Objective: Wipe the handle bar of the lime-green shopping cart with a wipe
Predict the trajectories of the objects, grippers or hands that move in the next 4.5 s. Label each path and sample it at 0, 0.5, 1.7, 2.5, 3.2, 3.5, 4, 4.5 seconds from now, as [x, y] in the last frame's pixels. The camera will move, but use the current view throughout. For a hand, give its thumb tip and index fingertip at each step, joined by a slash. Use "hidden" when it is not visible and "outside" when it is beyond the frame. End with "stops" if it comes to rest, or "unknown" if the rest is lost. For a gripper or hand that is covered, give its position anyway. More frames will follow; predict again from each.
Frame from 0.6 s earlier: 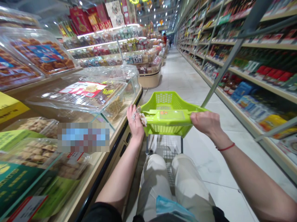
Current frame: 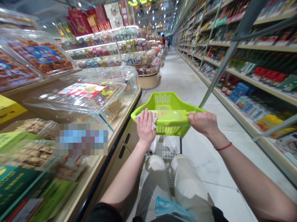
white wipe: [151, 119] [144, 117] [167, 111] [164, 111] [190, 114] [181, 115] [196, 113] [187, 115]
left hand: [155, 125]/[151, 112] [146, 121]/[140, 109] [193, 112]/[185, 103] [159, 107]/[156, 114] [160, 107]/[156, 114] stops
right hand: [192, 115]/[194, 119] [192, 114]/[195, 119] [189, 115]/[192, 120] [163, 115]/[165, 107] [190, 116]/[187, 112] [181, 118]/[179, 112] [199, 111]/[192, 112] [190, 116]/[185, 115]

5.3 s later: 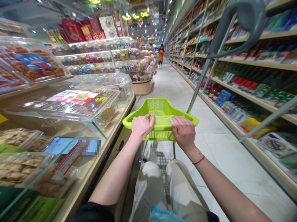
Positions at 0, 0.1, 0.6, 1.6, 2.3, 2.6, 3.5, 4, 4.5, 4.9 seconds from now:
lime-green shopping cart: [158, 120] [158, 120] [159, 120] [160, 119] [158, 119] [158, 119] [167, 116] [175, 122] [174, 125] [174, 125]
white wipe: [173, 121] [175, 121] [167, 122] [161, 123] [189, 120] [185, 122] [166, 124] [171, 125] [154, 123] [155, 124]
left hand: [153, 116]/[149, 120] [153, 116]/[149, 121] [153, 116]/[150, 121] [153, 117]/[151, 121] [151, 117]/[150, 119] [146, 116]/[146, 116] [163, 120]/[163, 113] [159, 121]/[152, 113] [154, 126]/[148, 121] [149, 123]/[146, 123]
right hand: [174, 124]/[171, 118] [177, 125]/[173, 120] [169, 125]/[165, 119] [162, 128]/[160, 120] [194, 120]/[187, 122] [187, 122]/[183, 125] [161, 133]/[157, 125] [172, 129]/[170, 120] [155, 128]/[152, 120] [156, 127]/[154, 120]

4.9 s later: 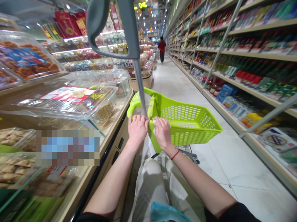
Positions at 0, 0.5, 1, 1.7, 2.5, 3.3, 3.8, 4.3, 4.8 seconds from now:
white wipe: [155, 121] [160, 123] [152, 122] [150, 121] [152, 118] [152, 117] [168, 123] [153, 120] [162, 123]
right hand: [155, 124]/[153, 117] [164, 128]/[159, 119] [157, 128]/[151, 118] [156, 127]/[149, 117] [155, 128]/[148, 118] [153, 127]/[146, 116] [170, 129]/[166, 119] [158, 127]/[150, 117] [164, 128]/[161, 118]

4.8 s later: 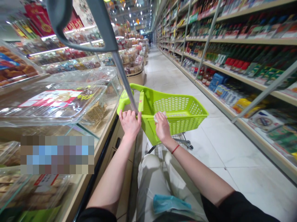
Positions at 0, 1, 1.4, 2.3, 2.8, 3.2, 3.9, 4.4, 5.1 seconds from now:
white wipe: [156, 118] [146, 115] [152, 117] [151, 116] [155, 115] [143, 113] [141, 113] [164, 117] [152, 114]
right hand: [159, 123]/[155, 113] [150, 120]/[143, 112] [158, 123]/[150, 113] [157, 121]/[148, 113] [158, 122]/[153, 111] [149, 121]/[140, 112] [147, 122]/[140, 111] [168, 122]/[162, 114] [157, 123]/[149, 113]

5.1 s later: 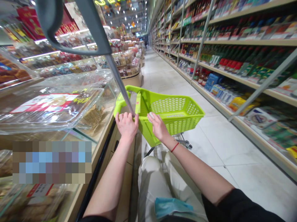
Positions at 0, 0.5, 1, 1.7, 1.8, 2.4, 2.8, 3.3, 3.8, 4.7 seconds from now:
white wipe: [150, 116] [161, 116] [156, 115] [161, 115] [155, 115] [164, 115] [164, 115] [157, 117] [164, 116] [174, 117]
left hand: [138, 115]/[134, 118] [140, 118]/[130, 109] [158, 119]/[153, 110] [153, 122]/[153, 112] [153, 122]/[152, 112] [153, 124]/[151, 114] [154, 125]/[152, 116] [153, 126]/[150, 118] [153, 126]/[149, 119] [152, 126]/[147, 119]
right hand: [156, 124]/[147, 115] [164, 122]/[158, 114] [153, 121]/[148, 113] [163, 121]/[158, 113] [158, 121]/[153, 112] [169, 122]/[162, 114] [165, 122]/[161, 113] [162, 123]/[155, 114] [165, 122]/[161, 114] [176, 123]/[171, 115]

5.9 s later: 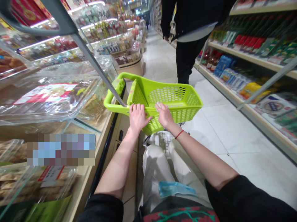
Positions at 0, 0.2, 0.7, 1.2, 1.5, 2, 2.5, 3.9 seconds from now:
white wipe: [158, 107] [150, 105] [172, 107] [154, 107] [166, 107] [150, 107] [167, 107] [153, 107]
right hand: [161, 114]/[156, 104] [154, 114]/[147, 104] [176, 113]/[170, 105] [160, 114]/[152, 105] [172, 113]/[164, 106] [156, 115]/[149, 105] [172, 114]/[165, 105] [159, 115]/[152, 105]

